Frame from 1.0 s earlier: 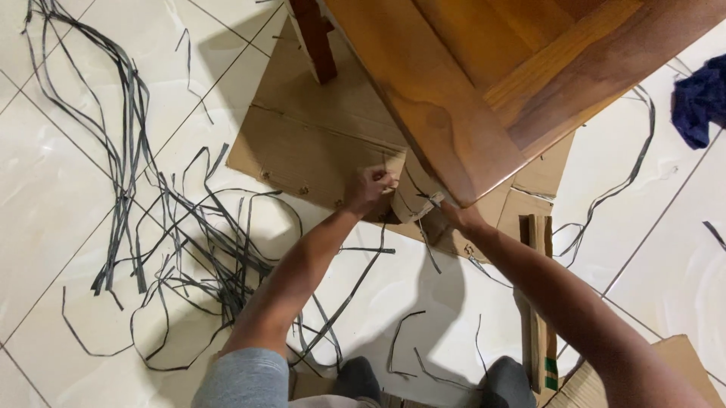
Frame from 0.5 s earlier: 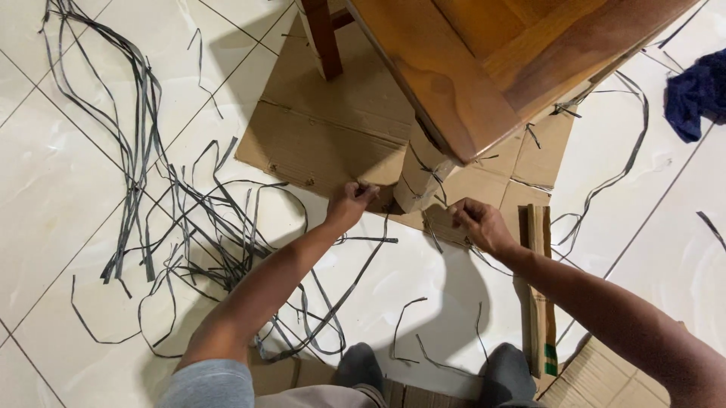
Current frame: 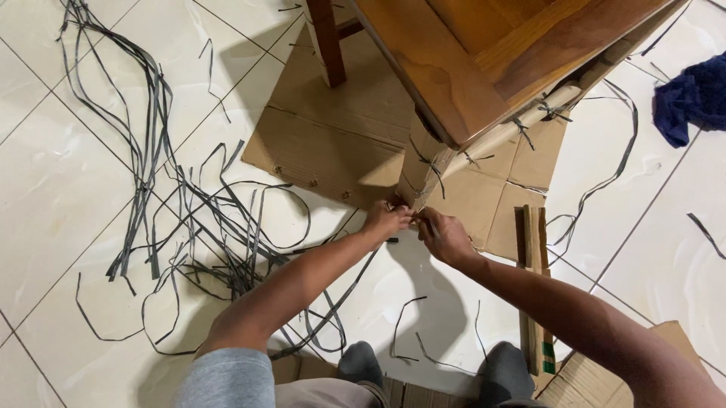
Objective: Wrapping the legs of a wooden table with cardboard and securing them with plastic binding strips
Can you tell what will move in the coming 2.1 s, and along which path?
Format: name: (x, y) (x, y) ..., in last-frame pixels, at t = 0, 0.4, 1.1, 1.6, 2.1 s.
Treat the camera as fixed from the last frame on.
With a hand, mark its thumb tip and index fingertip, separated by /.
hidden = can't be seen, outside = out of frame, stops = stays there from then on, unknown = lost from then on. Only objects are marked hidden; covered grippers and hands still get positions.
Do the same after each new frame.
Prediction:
left hand: (403, 209)/(407, 206) (409, 211)/(412, 213) (409, 218)/(407, 217) (408, 227)/(407, 222) (402, 230)/(403, 226)
right hand: (419, 224)/(420, 227) (415, 230)/(416, 229) (415, 235)/(416, 237) (407, 213)/(411, 222) (410, 220)/(410, 216)

